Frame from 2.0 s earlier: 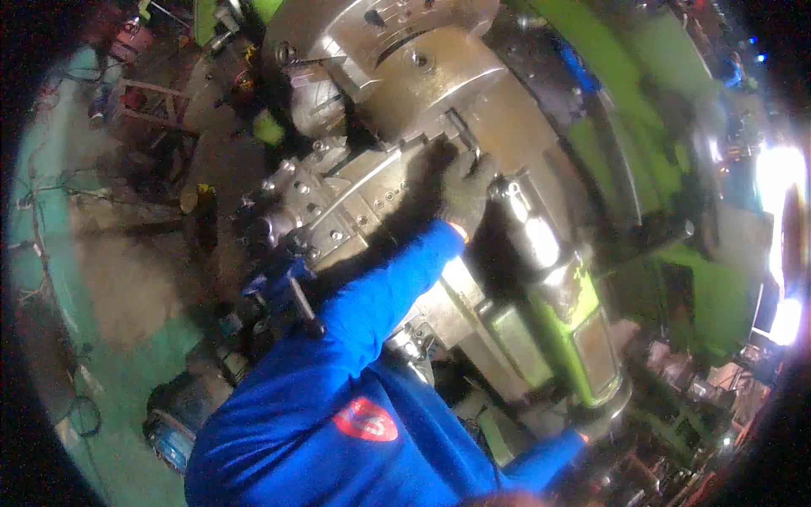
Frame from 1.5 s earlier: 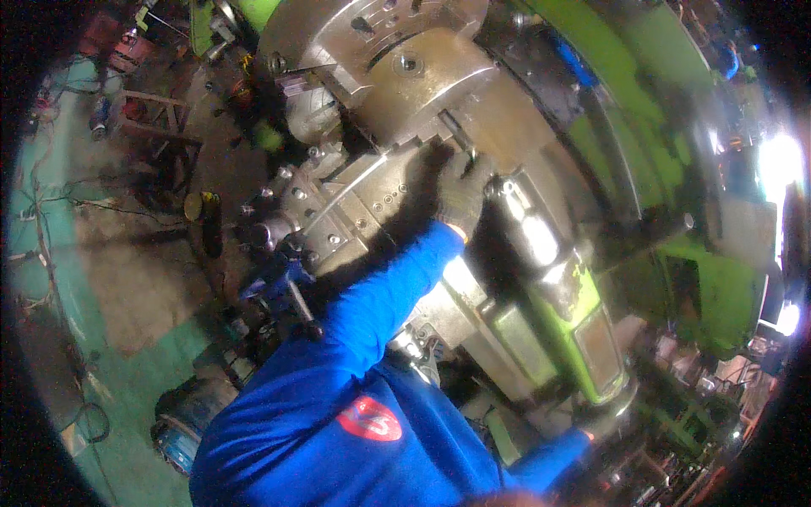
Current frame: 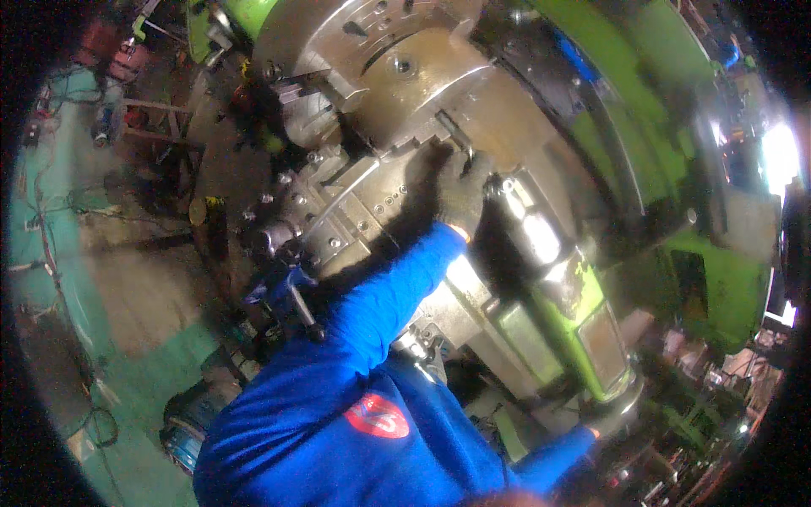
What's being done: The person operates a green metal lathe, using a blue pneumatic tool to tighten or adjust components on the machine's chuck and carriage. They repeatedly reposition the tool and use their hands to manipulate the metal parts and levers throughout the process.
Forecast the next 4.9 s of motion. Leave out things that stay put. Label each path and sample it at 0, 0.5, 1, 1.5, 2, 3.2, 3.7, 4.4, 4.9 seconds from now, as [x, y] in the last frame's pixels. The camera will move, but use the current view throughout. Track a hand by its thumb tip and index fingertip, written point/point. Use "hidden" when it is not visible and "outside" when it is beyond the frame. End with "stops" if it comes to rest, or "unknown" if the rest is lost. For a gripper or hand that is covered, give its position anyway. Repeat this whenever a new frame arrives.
right hand: [625, 385]/[642, 373] [626, 381]/[637, 372] [592, 383]/[642, 374] [599, 381]/[642, 374] [626, 382]/[640, 378] [596, 391]/[638, 380] [605, 382]/[641, 376] [595, 384]/[639, 374] [594, 384]/[642, 376]

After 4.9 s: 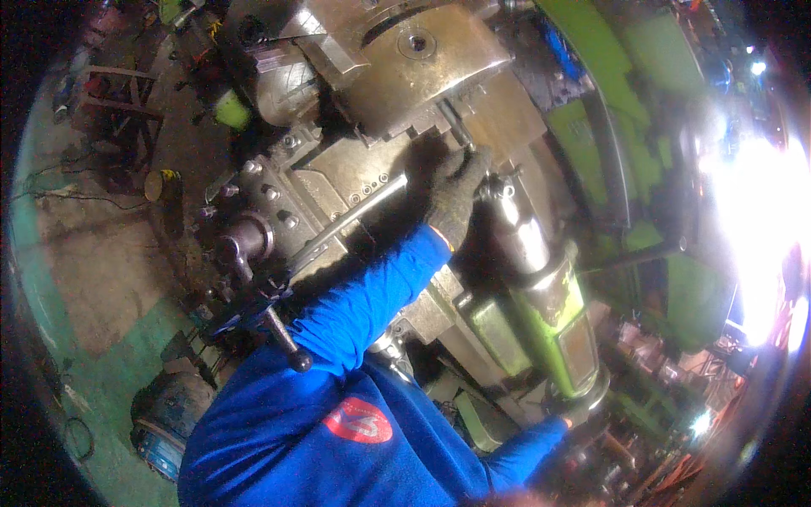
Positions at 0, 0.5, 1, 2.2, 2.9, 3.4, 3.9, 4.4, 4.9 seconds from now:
green lathe tailstock with handwheel: [556, 319] [557, 320] [557, 322] [556, 314] [550, 316] [541, 308] hidden hidden hidden
small cylindrical steel tool: [470, 151] [471, 151] [471, 152] [481, 138] [469, 153] [474, 202] [478, 254] [408, 346] [412, 353]
left hand: [484, 155]/[489, 154] [487, 157]/[493, 155] [485, 157]/[490, 155] [496, 171]/[502, 154] [482, 163]/[483, 161] [491, 201]/[490, 191] [471, 247]/[470, 221] [404, 376]/[417, 353] [423, 376]/[421, 366]
right hand: [564, 379]/[609, 372] [567, 382]/[608, 372] [585, 379]/[607, 369] [596, 394]/[608, 392] [593, 393]/[594, 399] [590, 392]/[591, 396] unknown

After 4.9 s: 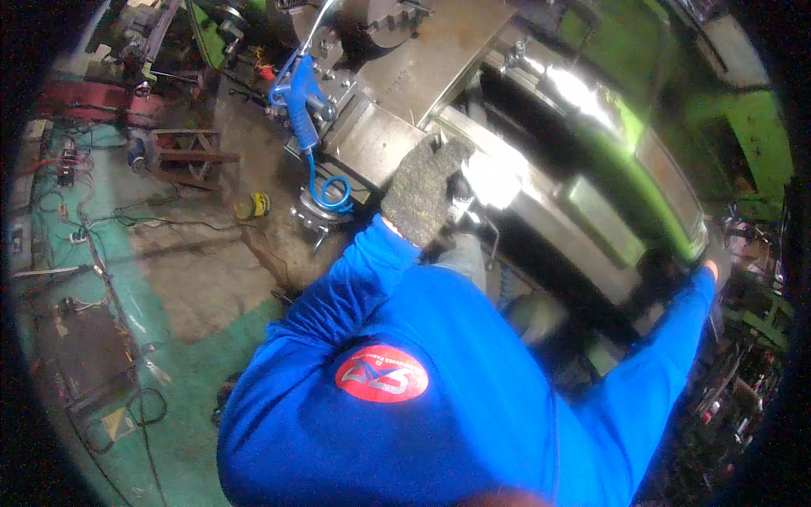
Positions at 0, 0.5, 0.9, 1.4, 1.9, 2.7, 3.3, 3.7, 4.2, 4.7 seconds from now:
small cylindrical steel tool: [442, 139] [448, 147] [447, 149] [448, 155] [452, 163] [456, 168] [457, 161] [469, 152] [493, 159] [478, 132]
left hand: [463, 164]/[463, 163] [471, 164]/[468, 163] [473, 167]/[478, 163] [474, 159]/[476, 170] [473, 175]/[474, 180] [459, 176]/[470, 158] [456, 174]/[475, 153] [470, 159]/[484, 147] [483, 169]/[494, 147] [459, 123]/[462, 105]

